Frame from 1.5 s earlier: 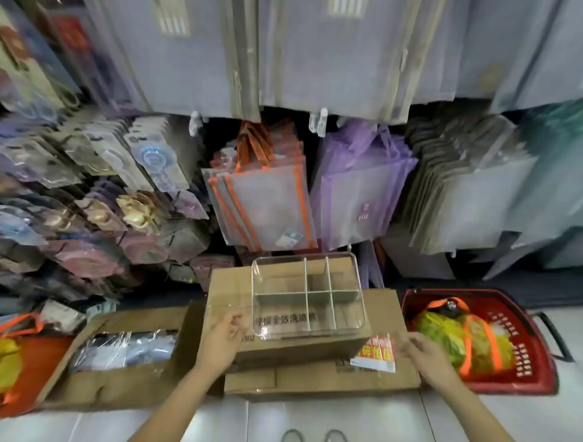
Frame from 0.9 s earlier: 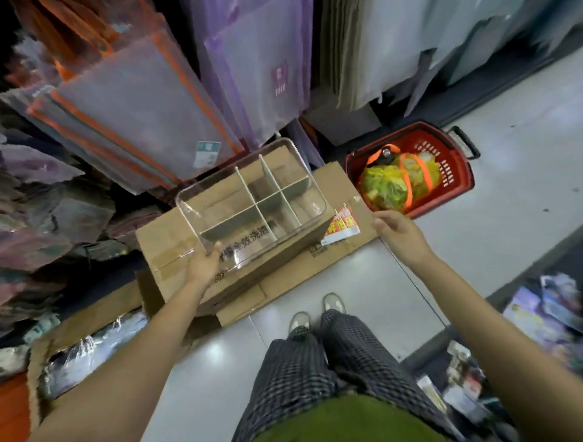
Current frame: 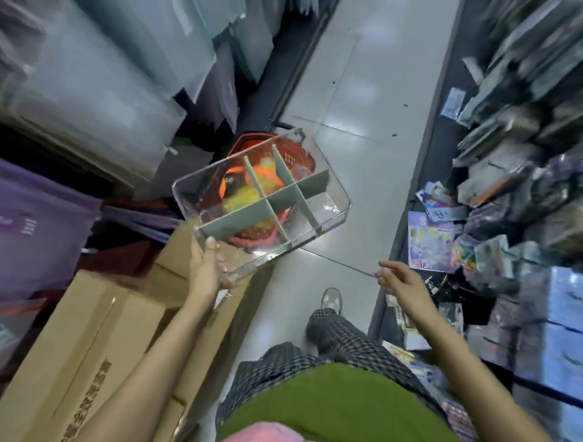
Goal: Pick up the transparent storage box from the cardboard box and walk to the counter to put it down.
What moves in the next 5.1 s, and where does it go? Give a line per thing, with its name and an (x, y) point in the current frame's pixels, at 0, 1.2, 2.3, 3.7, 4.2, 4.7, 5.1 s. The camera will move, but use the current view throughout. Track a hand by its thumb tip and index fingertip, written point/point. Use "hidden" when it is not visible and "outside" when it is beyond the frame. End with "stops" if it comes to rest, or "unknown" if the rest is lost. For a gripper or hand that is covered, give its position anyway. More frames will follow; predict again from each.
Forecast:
transparent divided storage box: (262, 204) outside outside outside outside outside outside
left hand: (212, 238)/(201, 226) outside outside outside outside outside outside
right hand: (383, 270)/(376, 265) (481, 9)/(476, 14) outside outside outside outside outside

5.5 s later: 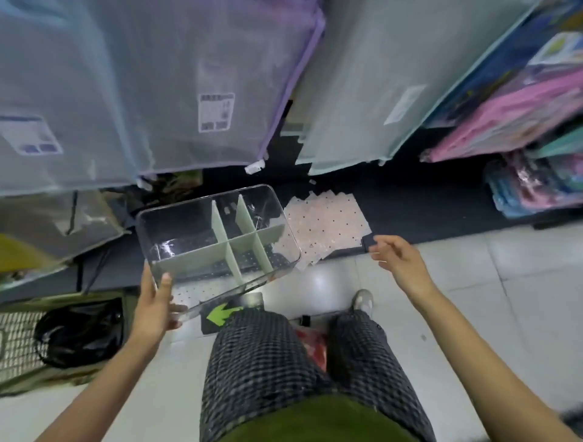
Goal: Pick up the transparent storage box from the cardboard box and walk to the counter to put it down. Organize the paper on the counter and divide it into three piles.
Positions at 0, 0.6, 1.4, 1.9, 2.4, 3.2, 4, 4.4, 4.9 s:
transparent divided storage box: (219, 248) (224, 237) (230, 231) (230, 232) (239, 238) stops
large pink polka-dot bag: hidden hidden (301, 246) (301, 246) (301, 246) (311, 230) (312, 240) (297, 243) (292, 239)
left hand: (170, 273)/(155, 257) (202, 255)/(193, 256) (208, 246)/(203, 240) (213, 247)/(201, 248) (279, 248)/(267, 239) (307, 260)/(300, 242) (300, 239)/(297, 234) (294, 240)/(291, 230) (288, 237)/(285, 225)
right hand: (380, 245)/(372, 241) (310, 235)/(308, 231) (307, 243)/(305, 231) (295, 247)/(294, 235) (327, 234)/(326, 223) (337, 232)/(336, 220) (307, 261)/(302, 248) (304, 245)/(299, 241) (344, 214)/(343, 220)

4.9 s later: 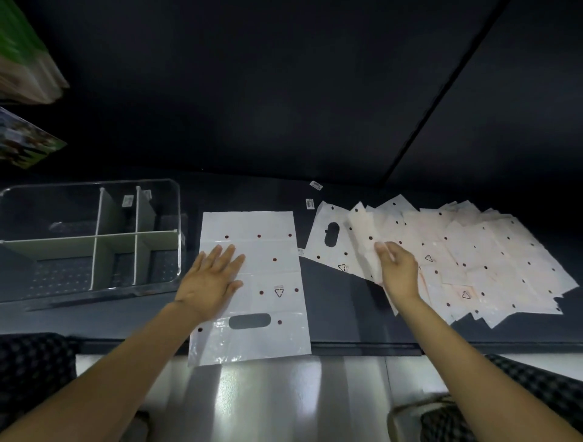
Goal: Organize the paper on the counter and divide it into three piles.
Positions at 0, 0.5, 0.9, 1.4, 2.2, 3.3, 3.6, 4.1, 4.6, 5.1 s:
large pink polka-dot bag: (251, 286) (234, 275) (234, 275) (230, 279) (228, 262) hidden hidden hidden hidden hidden
small pink polka-dot bag: (375, 242) (293, 344) (272, 337) (319, 335) (319, 335) (319, 335) (319, 335) hidden hidden hidden
large pink polka-dot bag: hidden (374, 270) (374, 270) (368, 263) (286, 284) (239, 284) (229, 275) stops
small pink polka-dot bag: hidden hidden hidden hidden (381, 261) (370, 257) (288, 285) (300, 316) (319, 342) (319, 342)
small pink polka-dot bag: (335, 239) (335, 239) (335, 239) (335, 239) (335, 239) (335, 239) (335, 239) (335, 239) (332, 232) (296, 283)
left hand: (240, 278)/(241, 250) (242, 265)/(259, 278) (232, 302)/(232, 286) (229, 319)/(222, 277) (219, 252)/(235, 261) (250, 310)/(240, 275) (240, 269)/(245, 268) (246, 307)/(250, 287) (264, 286)/(272, 285) (266, 297)/(256, 264)
right hand: (378, 242)/(374, 256) (274, 349)/(259, 338) (315, 298)/(316, 277) (347, 295)/(351, 280) (284, 320)/(264, 308) (355, 260)/(351, 262) (327, 324)/(307, 316) (337, 275)/(340, 251) (339, 255)/(332, 247) (328, 288)/(319, 290)

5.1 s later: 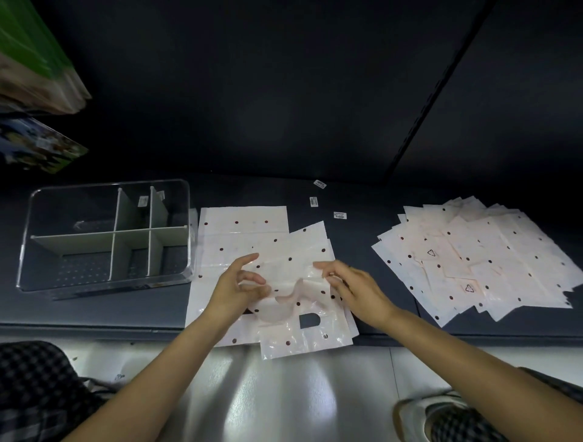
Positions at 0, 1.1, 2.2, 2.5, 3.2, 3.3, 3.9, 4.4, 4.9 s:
small pink polka-dot bag: (293, 269) (355, 276) (355, 276) (355, 276) (355, 276) (355, 276) (355, 276) hidden hidden
large pink polka-dot bag: hidden (469, 260) (274, 290) (267, 274) (294, 276) stops
small pink polka-dot bag: hidden hidden hidden hidden (474, 259) (470, 256) (421, 274) (441, 283) (439, 293)
left hand: (270, 287)/(261, 257) (273, 317)/(265, 274) (265, 273)/(254, 254) (218, 273)/(225, 262) (255, 286)/(251, 266) (265, 287)/(264, 265) (326, 273)/(316, 252) (337, 261)/(332, 275) (323, 287)/(303, 267)
right hand: (329, 279)/(320, 281) (447, 266)/(474, 257) (293, 328)/(288, 322) (400, 264)/(410, 246) (474, 258)/(464, 260) (459, 252)/(449, 254) (382, 265)/(381, 254) (391, 258)/(387, 240) (439, 268)/(455, 256)

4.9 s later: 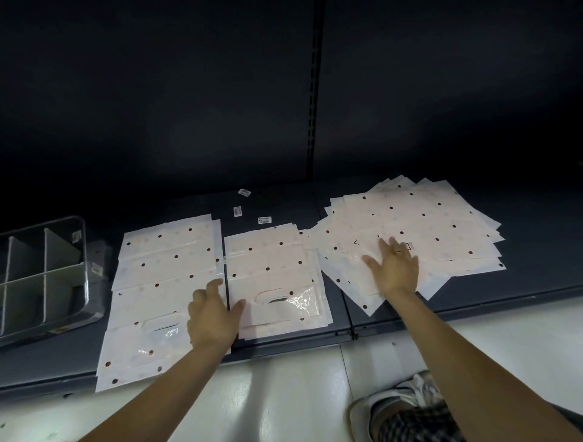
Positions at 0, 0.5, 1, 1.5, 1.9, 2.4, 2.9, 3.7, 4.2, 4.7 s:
large pink polka-dot bag: (410, 232) (357, 229) (207, 273) (168, 279) (165, 295) hidden hidden hidden hidden hidden
large pink polka-dot bag: hidden hidden hidden (393, 243) (261, 239) (176, 313) (142, 299) (142, 299) hidden hidden
large pink polka-dot bag: hidden hidden hidden hidden hidden hidden (398, 235) (225, 275) (180, 289) (159, 308)
small pink polka-dot bag: hidden hidden hidden hidden hidden hidden hidden hidden (259, 274) (235, 275)
left hand: (241, 298)/(220, 281) (251, 280)/(252, 271) (187, 293)/(188, 292) (152, 316)/(144, 329) (179, 277)/(197, 280) (141, 316)/(125, 297) (177, 310)/(174, 287) (184, 302)/(195, 298) (123, 297)/(143, 297) (145, 329)/(151, 328)
right hand: (367, 254)/(384, 238) (322, 238)/(312, 229) (299, 254)/(302, 232) (378, 241)/(381, 237) (263, 287)/(250, 267) (319, 257)/(327, 229) (373, 245)/(371, 231) (253, 310)/(255, 263) (271, 286)/(283, 253) (276, 251)/(281, 245)

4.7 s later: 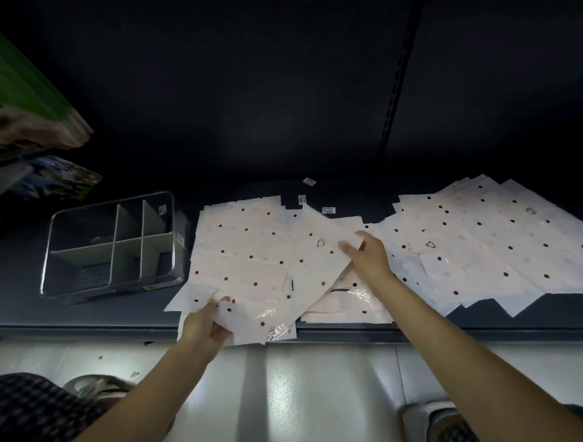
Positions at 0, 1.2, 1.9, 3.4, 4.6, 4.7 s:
large pink polka-dot bag: (232, 281) (239, 266) (239, 266) hidden hidden hidden
small pink polka-dot bag: (317, 257) (353, 264) (374, 263) (374, 263) hidden hidden
large pink polka-dot bag: hidden (496, 249) (291, 226) (241, 259) stops
small pink polka-dot bag: hidden hidden hidden (389, 219) (330, 268) (333, 269)
left hand: (218, 297)/(221, 297) (330, 306)/(325, 276) (273, 255)/(265, 245) (267, 286)/(269, 266) (305, 298)/(310, 284) (306, 284)/(312, 275)
right hand: (342, 241)/(346, 236) (452, 249)/(453, 246) (304, 275)/(294, 260) (377, 239)/(367, 237) (437, 248)/(445, 254) (430, 240)/(432, 242)

